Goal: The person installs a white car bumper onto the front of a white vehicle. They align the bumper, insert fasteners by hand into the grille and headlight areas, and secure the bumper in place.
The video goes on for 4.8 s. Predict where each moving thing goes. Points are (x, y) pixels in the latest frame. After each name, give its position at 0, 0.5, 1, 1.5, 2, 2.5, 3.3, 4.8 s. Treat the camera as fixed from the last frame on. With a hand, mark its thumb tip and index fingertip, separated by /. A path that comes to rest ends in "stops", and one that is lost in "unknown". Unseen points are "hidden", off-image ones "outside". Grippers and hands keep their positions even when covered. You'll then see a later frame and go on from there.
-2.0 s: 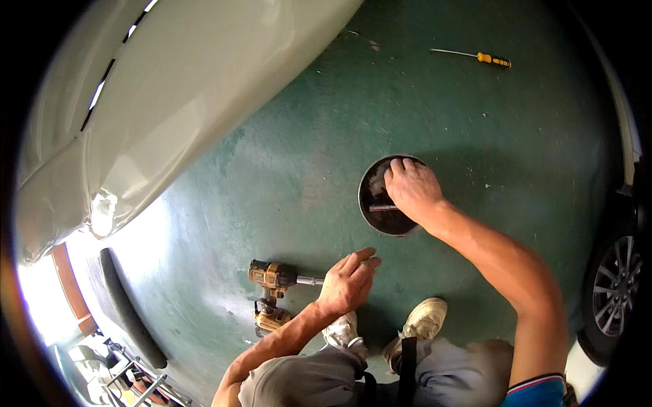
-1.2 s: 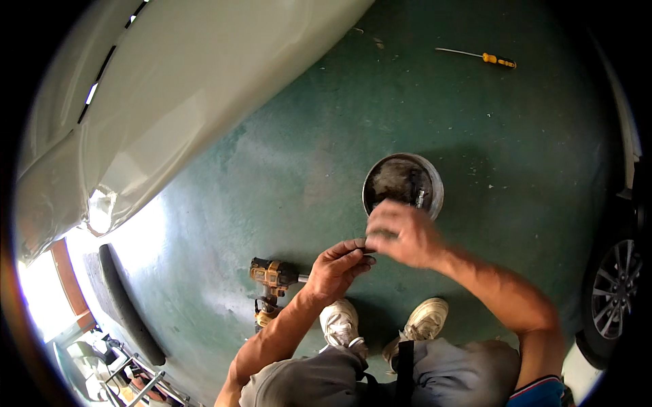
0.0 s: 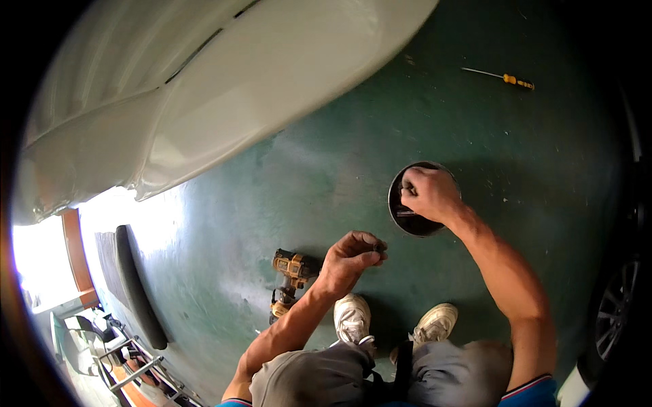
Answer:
white car bumper: (214, 97) (214, 97) (214, 97) (214, 97) (214, 97) (214, 97) (214, 97) (141, 208)
small black plastic clip: (380, 249) (390, 247) (390, 261) (377, 250) hidden hidden hidden hidden
small black plastic clip: (407, 187) (413, 243) (416, 226) (419, 208) (422, 188) (405, 182) hidden hidden
left hand: (373, 257)/(374, 241) (383, 254)/(385, 242) (382, 263)/(386, 259) (371, 263)/(372, 244) (277, 325)/(275, 319) (278, 311)/(279, 306) (236, 389)/(245, 387) unknown
right hand: (405, 192)/(408, 188) (398, 251)/(399, 245) (395, 261)/(397, 255) (384, 252)/(384, 244) (422, 192)/(423, 185) (408, 184)/(408, 177) (353, 382)/(351, 359) unknown

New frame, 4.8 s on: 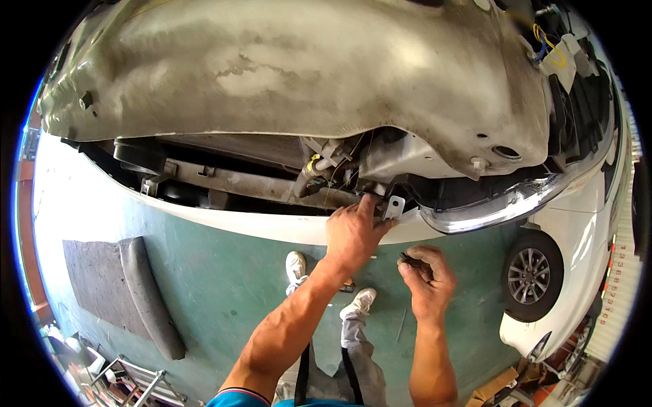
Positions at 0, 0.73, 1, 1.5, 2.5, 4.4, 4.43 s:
white car bumper: (270, 226) (261, 227) (261, 232) (260, 229) (268, 200) (307, 174) (309, 174)
small black plastic clip: (405, 258) (396, 240) (393, 246) (388, 240) hidden hidden hidden
left hand: (392, 222)/(374, 204) (396, 224)/(378, 179) (396, 223)/(382, 177) (393, 220)/(380, 179) (406, 211)/(387, 172) (413, 202)/(395, 184) (413, 203)/(396, 185)
right hand: (403, 267)/(411, 254) (393, 246)/(403, 215) (393, 250)/(401, 216) (387, 241)/(399, 212) (440, 234)/(429, 222) (407, 187)/(397, 179) (409, 186)/(396, 177)

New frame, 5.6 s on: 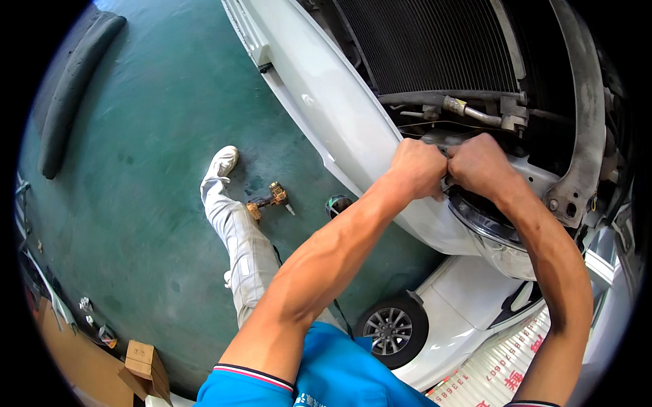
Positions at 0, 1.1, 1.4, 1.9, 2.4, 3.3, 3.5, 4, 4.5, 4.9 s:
white car bumper: (331, 102) (271, 77) (367, 150) stops
long chrome socket: hidden hidden hidden (328, 205) (328, 205) (328, 205) (328, 205) (331, 207) (345, 204) (347, 205)
small black plastic clip: hidden (340, 326) (329, 295) (339, 238) hidden hidden hidden hidden hidden hidden
left hand: (435, 199)/(429, 177) (425, 164)/(420, 154) (401, 130)/(397, 111) (303, 238)/(303, 231) (305, 202)/(306, 197) (307, 223)/(306, 223) (303, 222)/(299, 222) (299, 223)/(296, 222) stops
right hand: (458, 175)/(459, 168) (336, 323)/(339, 318) (328, 297)/(328, 293) (339, 237)/(340, 236) (333, 203)/(332, 201) (335, 211)/(337, 210) (337, 210)/(337, 209) (338, 211)/(338, 209) (350, 208)/(351, 205) (343, 217)/(340, 215)

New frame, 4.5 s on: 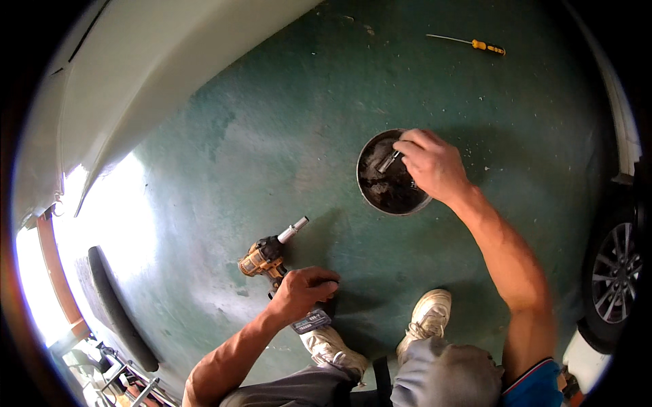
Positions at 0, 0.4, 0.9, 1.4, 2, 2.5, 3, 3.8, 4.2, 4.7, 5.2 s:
right hand: (409, 156)/(402, 148) (420, 186)/(411, 188) (417, 174)/(412, 174) (416, 193)/(411, 188) (451, 172)/(442, 162) (429, 190)/(418, 189) (423, 185)/(418, 183) (438, 152)/(428, 143) (455, 158)/(451, 149) (406, 179)/(402, 172) (373, 186)/(372, 187)

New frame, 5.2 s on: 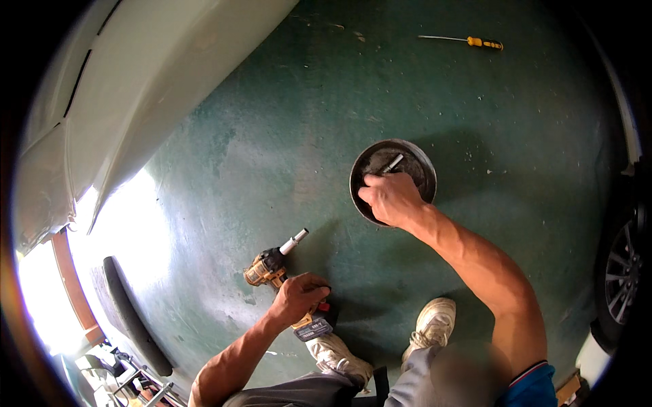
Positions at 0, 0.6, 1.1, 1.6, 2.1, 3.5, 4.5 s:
small black plastic clip: hidden (424, 189) (408, 237) (370, 273) (361, 290) (368, 292) (359, 283)
left hand: (326, 291)/(326, 289) (329, 275)/(326, 267) (361, 235)/(358, 215) (363, 276)/(364, 269) (367, 299)/(367, 279) (362, 301)/(360, 292) (350, 288)/(348, 281)
right hand: (372, 195)/(370, 196) (423, 196)/(423, 183) (412, 246)/(411, 233) (374, 279)/(377, 268) (374, 287)/(371, 281) (374, 302)/(375, 293) (367, 287)/(365, 280)

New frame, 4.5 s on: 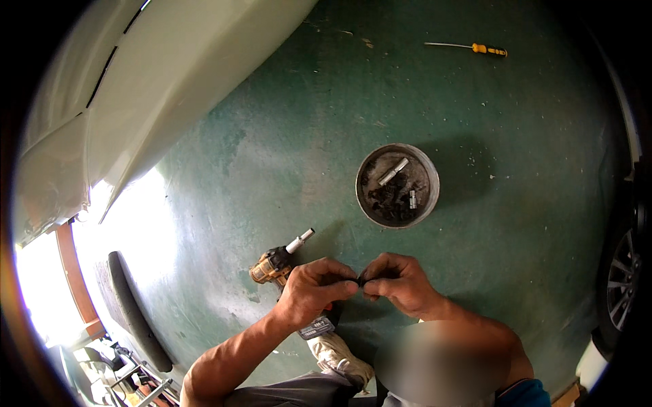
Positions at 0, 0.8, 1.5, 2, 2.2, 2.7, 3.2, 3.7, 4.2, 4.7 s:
white car bumper: (153, 76) (153, 76) (153, 76) (153, 76) (153, 76) (153, 76) (153, 76) (153, 76) (124, 212) (130, 221)
small black plastic clip: (361, 282) (344, 294) outside hidden hidden hidden hidden hidden hidden hidden
left hand: (353, 286)/(350, 280) (337, 291)/(342, 287) (321, 336)/(334, 324) unknown
right hand: (369, 286)/(367, 279) (379, 174)/(379, 170) (391, 283)/(390, 266) unknown

